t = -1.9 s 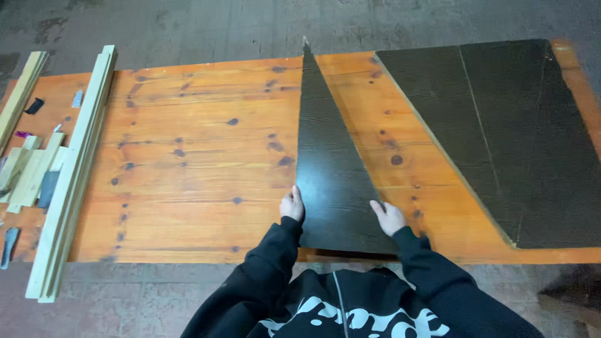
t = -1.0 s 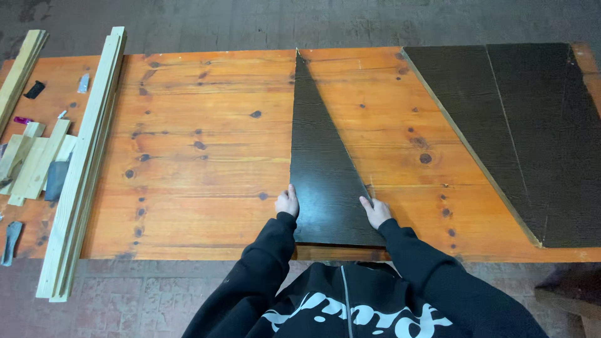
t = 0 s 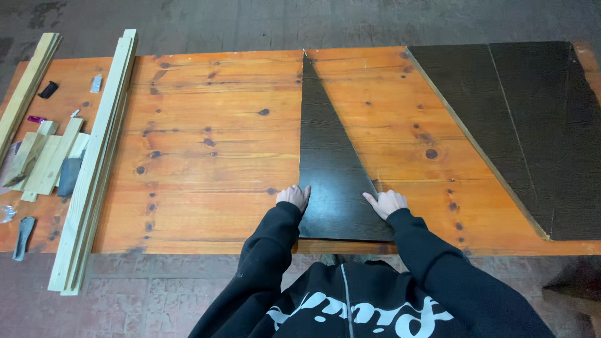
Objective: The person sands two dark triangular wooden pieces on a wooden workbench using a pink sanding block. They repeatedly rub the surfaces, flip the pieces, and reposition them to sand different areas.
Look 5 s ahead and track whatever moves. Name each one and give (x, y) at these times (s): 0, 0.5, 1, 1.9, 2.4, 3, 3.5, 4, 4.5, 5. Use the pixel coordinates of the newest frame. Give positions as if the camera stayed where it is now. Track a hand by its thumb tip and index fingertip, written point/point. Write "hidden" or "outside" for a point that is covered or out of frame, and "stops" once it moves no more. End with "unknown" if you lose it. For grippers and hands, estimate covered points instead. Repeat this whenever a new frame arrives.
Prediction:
dark triangular wooden board: (482, 110) (482, 110) (482, 110) (482, 110) (482, 110) (482, 115) (474, 113) (472, 121) (465, 121) (439, 104)
left hand: (311, 186)/(296, 194) (312, 189)/(296, 195) (336, 198)/(329, 185) (449, 190)/(446, 182) (480, 193)/(477, 188) (481, 193)/(475, 187) (485, 173)/(468, 169) (471, 146)/(457, 162) (471, 151)/(460, 166) (442, 154)/(432, 164)
right hand: (364, 194)/(380, 203) (362, 194)/(379, 204) (381, 192)/(389, 201) (488, 194)/(488, 192) (504, 201)/(514, 179) (496, 200)/(509, 180) (492, 198)/(502, 177) (503, 205)/(509, 180) (510, 170)/(509, 166) (473, 158)/(468, 166)

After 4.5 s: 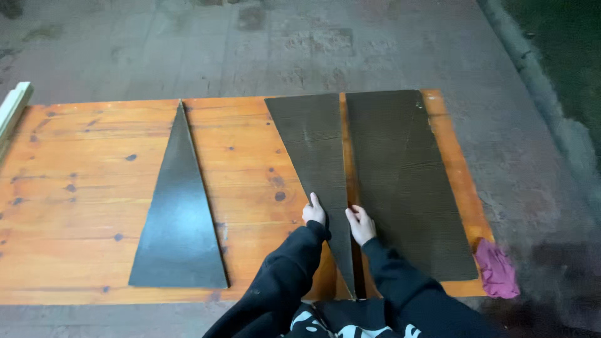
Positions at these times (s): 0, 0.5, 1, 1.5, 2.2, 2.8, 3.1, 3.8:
dark triangular wooden board: (319, 160) (288, 144) (245, 142) (241, 153) (235, 152) (223, 149) stops
left hand: (314, 189)/(315, 202) (276, 193)/(280, 202) (213, 203)/(213, 207) (173, 232)/(159, 217) (176, 229)/(162, 214) (176, 227)/(162, 212) (180, 224)/(167, 208) (215, 242)/(212, 228)
right hand: (344, 207)/(352, 203) (305, 197)/(314, 204) (252, 198)/(265, 208) (247, 192)/(261, 201) (243, 187)/(257, 198) (225, 183)/(247, 194) (224, 189)/(245, 196) (232, 213)/(252, 211)

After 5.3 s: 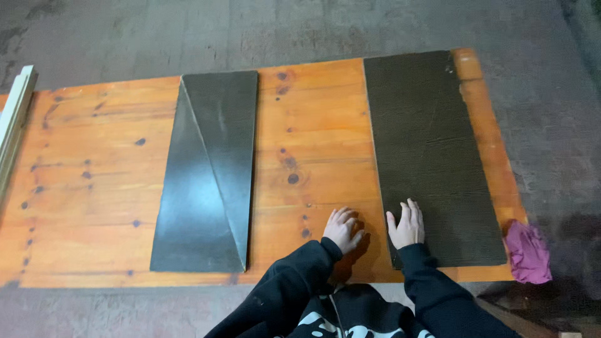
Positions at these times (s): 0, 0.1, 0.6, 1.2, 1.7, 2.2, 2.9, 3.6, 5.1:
dark triangular wooden board: (403, 126) (403, 126) (403, 126) (395, 119) (389, 122) (394, 122) (356, 116) (301, 81) (204, 127)
left hand: (365, 230)/(359, 220) (369, 231)/(364, 220) (407, 216)/(385, 184) (404, 207)/(387, 180) (391, 208)/(379, 181) (406, 208)/(392, 180) (336, 191)/(327, 195) (281, 202)/(271, 199) (169, 213)/(150, 186)
right hand: (387, 211)/(401, 201) (391, 210)/(406, 200) (413, 194)/(424, 181) (417, 191)/(424, 177) (411, 187)/(416, 174) (421, 132)/(416, 148) (375, 145)/(375, 159) (318, 141)/(318, 147) (209, 153)/(216, 163)

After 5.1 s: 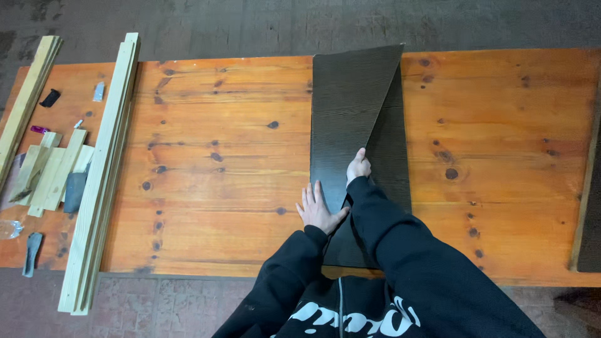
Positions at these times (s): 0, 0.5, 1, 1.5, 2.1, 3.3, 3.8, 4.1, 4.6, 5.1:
dark triangular wooden board: (346, 117) (341, 120) (340, 121) (342, 122) (342, 125) (344, 132) stops
left hand: (350, 211)/(318, 180) (339, 205)/(313, 173) (334, 207)/(313, 176) (336, 208)/(315, 178) (343, 213)/(321, 183) (413, 232)/(403, 212) (477, 253)/(467, 234) (495, 255)/(488, 234) (539, 248)/(528, 230) outside
right hand: (365, 147)/(358, 157) (358, 144)/(356, 157) (352, 147)/(357, 162) (377, 164)/(398, 150) (376, 174)/(399, 155) (413, 222)/(413, 209) (490, 247)/(486, 234) (507, 250)/(506, 237) (551, 249)/(547, 236) outside

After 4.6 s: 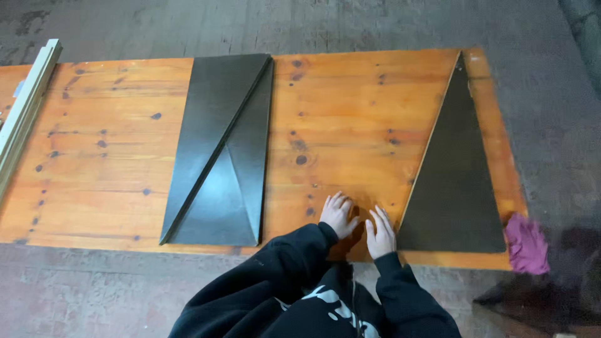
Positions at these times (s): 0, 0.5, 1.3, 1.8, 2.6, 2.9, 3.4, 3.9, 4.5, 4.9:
dark triangular wooden board with chipped tip: (453, 184) (453, 184) (453, 184) (439, 181) (436, 185) (417, 187) (370, 195) (332, 189) (301, 166) (256, 169)
left hand: (360, 219)/(353, 203) (425, 199)/(417, 179) (445, 199)/(413, 178) (429, 176)/(399, 178) (414, 165)/(394, 182) (388, 178)/(378, 197) (329, 188)/(328, 204) (288, 188)/(293, 202) (264, 162)/(258, 161) (248, 158)/(232, 146)
right hand: (367, 220)/(370, 209) (443, 203)/(445, 191) (475, 198)/(481, 188) (467, 198)/(474, 184) (464, 199)/(466, 187) (466, 208)/(469, 197) (405, 202)/(405, 201) (351, 199)/(366, 201) (318, 172)/(333, 180) (282, 172)/(299, 182)

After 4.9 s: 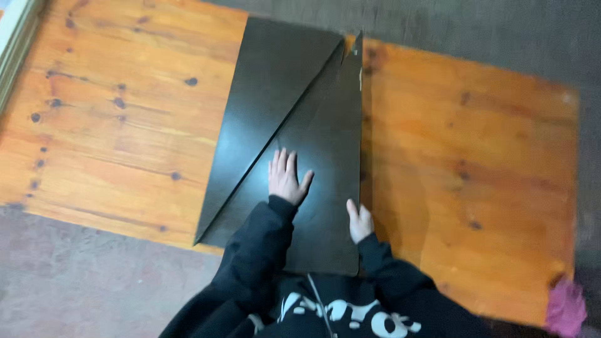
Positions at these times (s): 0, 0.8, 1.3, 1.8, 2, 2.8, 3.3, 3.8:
dark triangular wooden board with chipped tip: (315, 188) (289, 185) (287, 182) (284, 181) (280, 188) stops
left hand: (312, 178)/(295, 158) (265, 176)/(252, 151) (267, 176)/(253, 150) (265, 174)/(251, 149) (262, 174)/(250, 151) (295, 205)/(285, 185) (362, 217)/(344, 200) (382, 211)/(370, 191)
right hand: (346, 201)/(354, 207) (311, 196)/(318, 203) (311, 194)/(324, 207) (303, 192)/(320, 214) (304, 190)/(320, 210) (337, 209)/(348, 200) (412, 213)/(422, 199) (434, 222)/(443, 210)

